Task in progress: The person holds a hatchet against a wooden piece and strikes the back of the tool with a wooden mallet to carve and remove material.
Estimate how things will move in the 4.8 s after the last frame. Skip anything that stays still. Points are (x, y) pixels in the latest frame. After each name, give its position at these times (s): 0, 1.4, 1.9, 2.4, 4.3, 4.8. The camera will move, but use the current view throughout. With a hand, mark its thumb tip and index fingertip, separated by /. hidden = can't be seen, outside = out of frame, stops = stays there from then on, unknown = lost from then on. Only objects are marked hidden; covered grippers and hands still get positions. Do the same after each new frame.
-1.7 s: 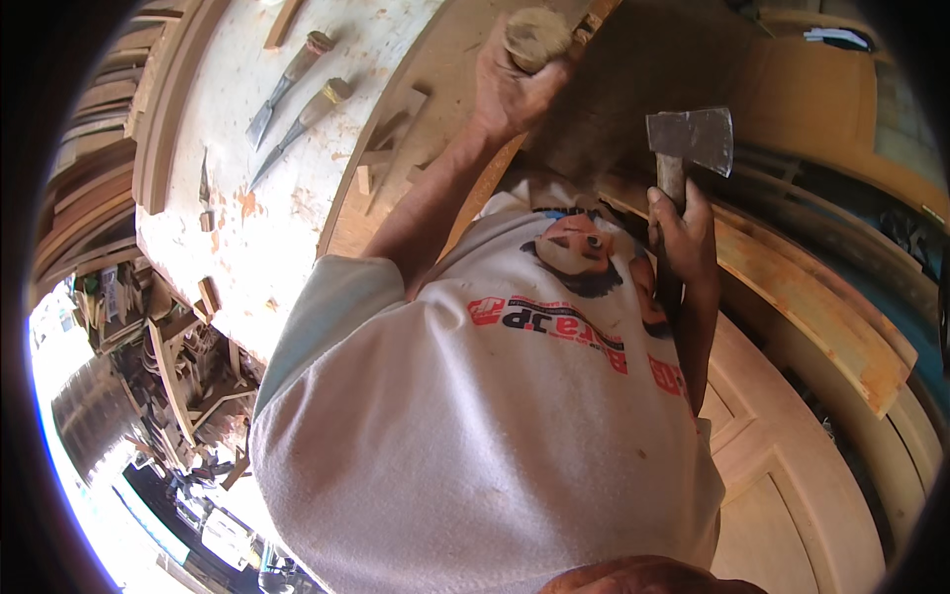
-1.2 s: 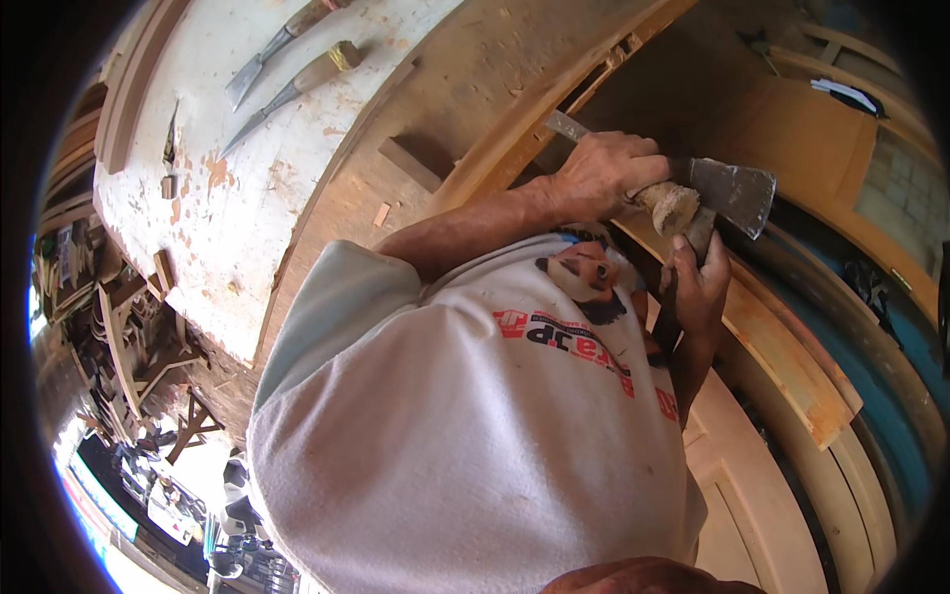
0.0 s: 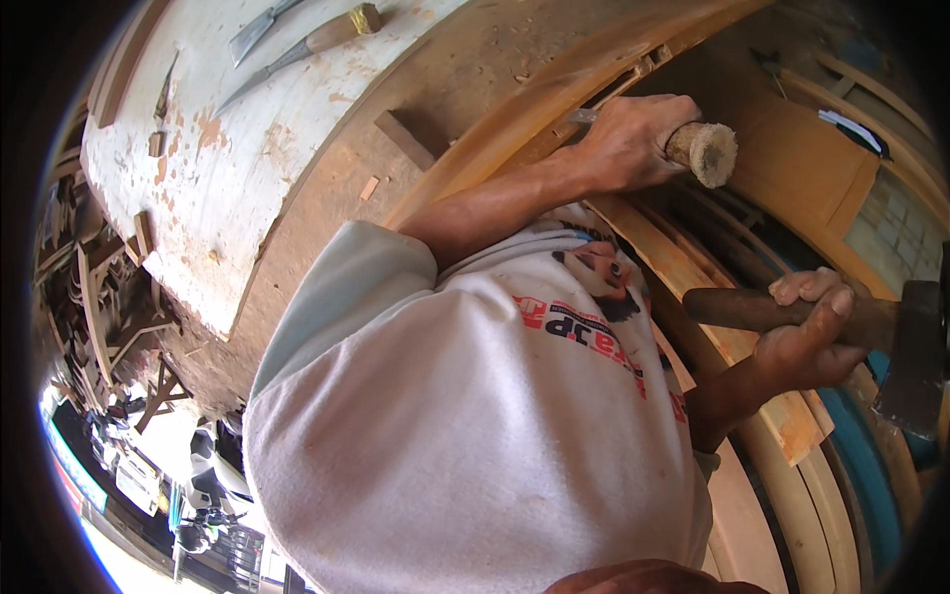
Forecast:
hatchet with wooden handle: (868, 327) (765, 196) (755, 193) (740, 190) (762, 150) (752, 151)
chisel with mushroomed wooden handle: (656, 137) (585, 43) (591, 54) (591, 55) (634, 66) (629, 68)
left hand: (697, 160)/(694, 125) (639, 11)/(617, 17) (642, 30)/(617, 36) (639, 30)/(615, 38) (659, 81)/(668, 69) (657, 79)/(665, 57)
right hand: (846, 290)/(831, 280) (736, 188)/(736, 183) (725, 194)/(730, 179) (711, 194)/(717, 188) (738, 152)/(763, 140) (725, 149)/(732, 144)

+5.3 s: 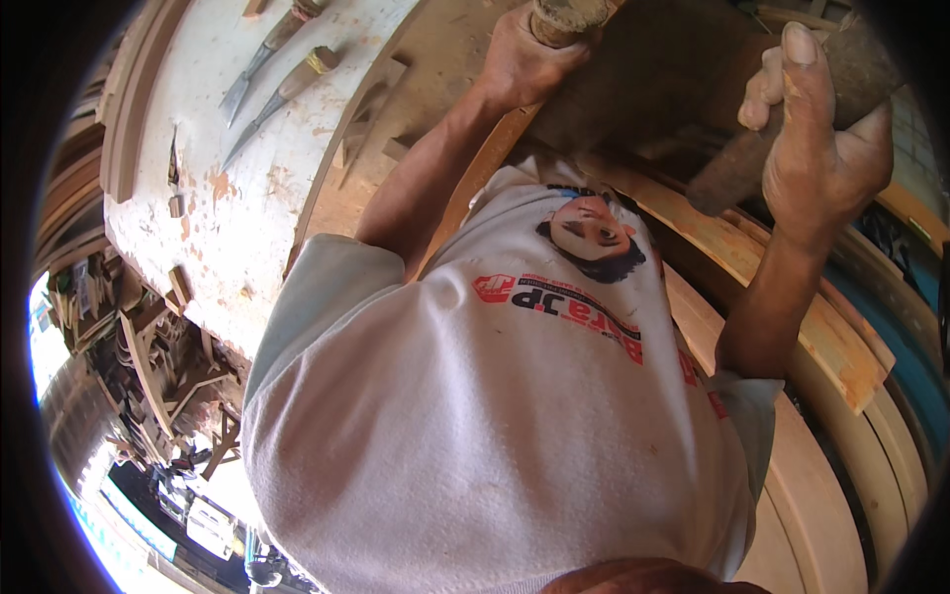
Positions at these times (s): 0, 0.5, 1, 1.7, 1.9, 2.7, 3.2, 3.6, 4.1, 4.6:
hatchet with wooden handle: (846, 82) (676, 57) (697, 64) (697, 66) (698, 72) (664, 97) (717, 136) (705, 154) (695, 155) (693, 155)
chisel with mushroomed wooden handle: (555, 30) (556, 17) (548, 35) (513, 24) (520, 32) (523, 35) (529, 16) (549, 12) (552, 14) (559, 15)
left hand: (580, 39)/(583, 25) (585, 21)/outside (576, 47)/(580, 27) (561, 18)/(550, 18) (569, 48)/(565, 38) (563, 53)/(559, 37) outside outside (603, 11)/(583, 25) (606, 12)/(589, 21)
right hand: (742, 43)/(745, 29) (655, 80)/(680, 71) (661, 75)/(677, 69) (664, 81)/(683, 61) (662, 81)/(681, 64) (636, 123)/(657, 94) (685, 146)/(688, 150) (675, 162)/(679, 167) (670, 166)/(677, 169) (669, 169)/(676, 162)

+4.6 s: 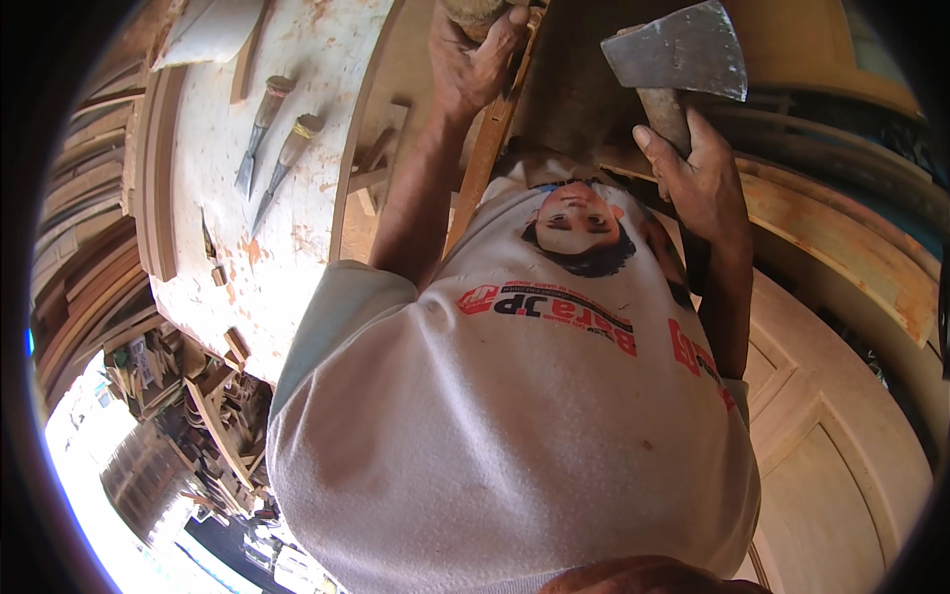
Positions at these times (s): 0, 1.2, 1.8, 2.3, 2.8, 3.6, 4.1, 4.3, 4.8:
hatchet with wooden handle: (665, 108) (634, 74) (626, 60) (630, 58) (640, 51) (618, 71) (626, 68) (640, 74) (695, 58)
chisel with mushroomed wooden handle: (478, 21) (531, 44) (509, 20) (532, 40) (512, 44) (509, 50) (500, 58) (503, 59) (445, 58)
left hand: (516, 1)/(508, 15) (584, 52)/(584, 27) (534, 46)/(537, 31) (551, 48)/(551, 28) (556, 57)/(553, 44) (557, 58)/(555, 37) (546, 75)/(546, 52) (547, 77)/(547, 54) (503, 55)/(495, 56)
right hand: (641, 129)/(656, 123) (614, 99)/(638, 69) (613, 84)/(638, 62) (617, 79)/(641, 58) (614, 71)/(631, 49) (605, 99)/(624, 69) (602, 92)/(617, 59) (603, 94)/(615, 59) (638, 69)/(652, 64)

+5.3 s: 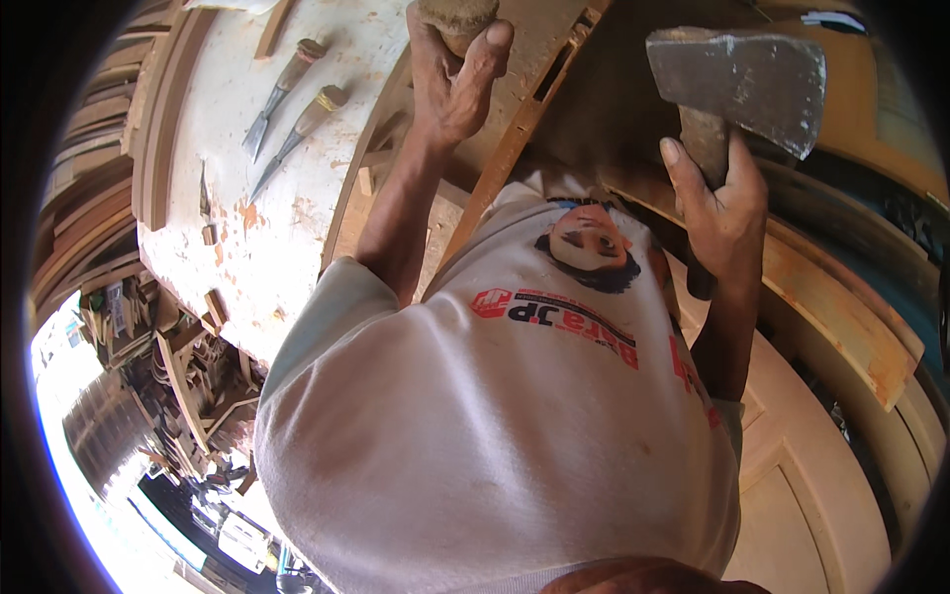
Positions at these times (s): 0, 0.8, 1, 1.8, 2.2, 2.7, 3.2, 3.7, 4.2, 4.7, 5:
hatchet with wooden handle: (708, 134) (688, 146) (699, 174) (692, 162) (688, 171) (683, 173) (680, 174) (675, 172) (671, 174) stops
narrow chisel with yellow-banded handle: (297, 134) (297, 134) (297, 134) (445, 44) (498, 41) (500, 35) (521, 29) (528, 31) (534, 31) (541, 33) (555, 37)
left hand: (508, 27)/(490, 25) outside (322, 94)/(303, 75) outside outside outside outside/(548, 6) (589, 10)/(560, 4) (600, 13)/(573, 3) (610, 21)/(587, 2) (623, 37)/(597, 13)
right hand: (667, 141)/(686, 115) (654, 160)/(668, 144) (668, 181)/(677, 168) (663, 174)/(670, 180) (662, 183)/(669, 170) (658, 188)/(665, 175) (655, 189)/(664, 177) (651, 188)/(660, 175) (650, 188)/(659, 170) stops

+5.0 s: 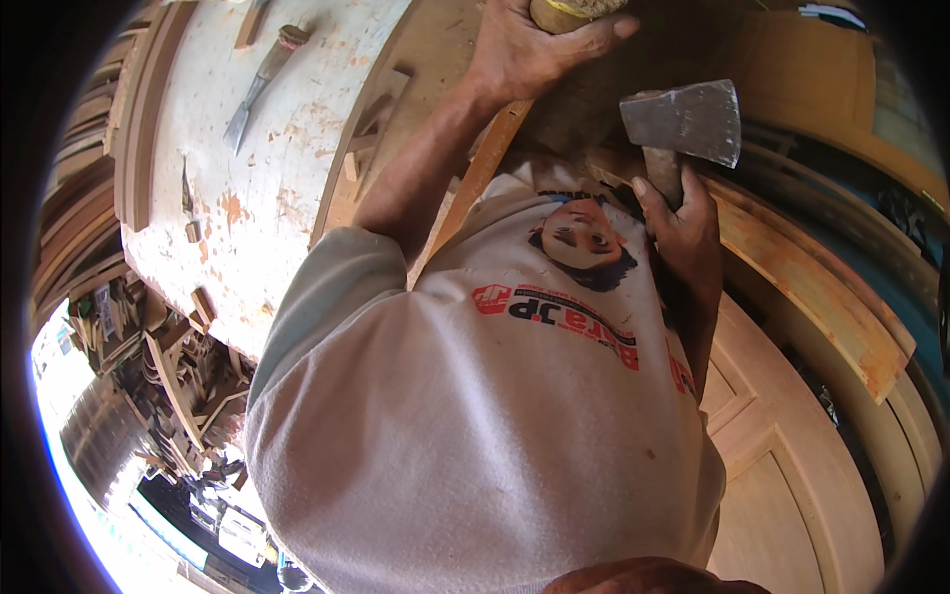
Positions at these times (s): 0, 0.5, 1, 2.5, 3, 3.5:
hatchet with wooden handle: (665, 166) (662, 163) (849, 151) (799, 58) hidden hidden
narrow chisel with yellow-banded handle: (555, 22) (556, 20) (573, 17) (587, 3) (598, 11) (580, 13)
right hand: (643, 181)/(653, 156) (639, 179)/(651, 163) (817, 110)/(803, 94) (780, 58)/(774, 38) unknown

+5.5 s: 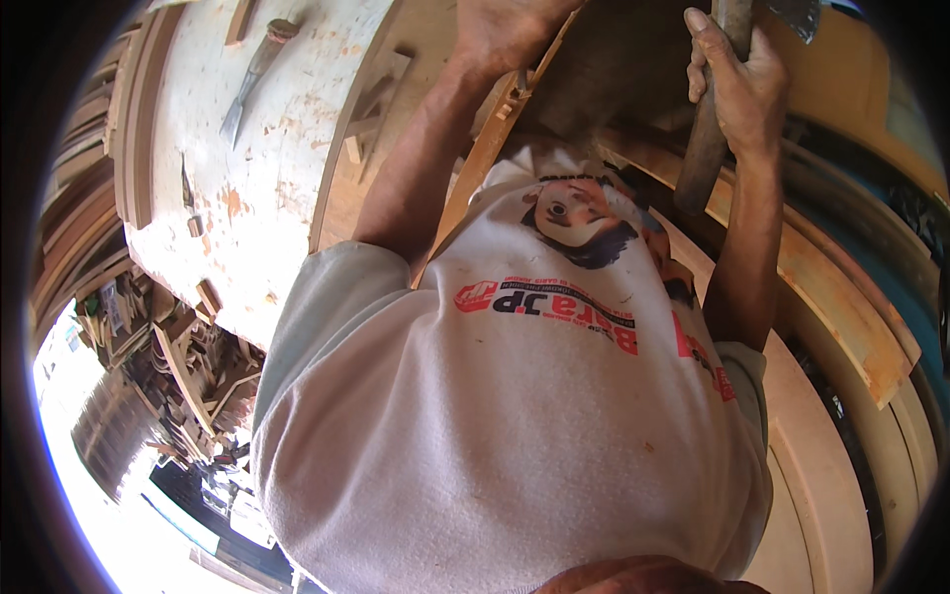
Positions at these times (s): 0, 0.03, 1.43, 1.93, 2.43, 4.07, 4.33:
hatchet with wooden handle: (730, 52) (730, 53) (782, 53) (859, 53) (824, 37) hidden (709, 22)
narrow chisel with yellow-banded handle: (521, 59) (521, 60) outside outside (497, 2) outside outside
left hand: outside outside (584, 6)/outside outside outside (590, 7)/outside (584, 9)/outside
right hand: (697, 6)/(706, 17) (696, 8)/(705, 19) (760, 37)/(776, 23) (809, 7)/outside outside unknown

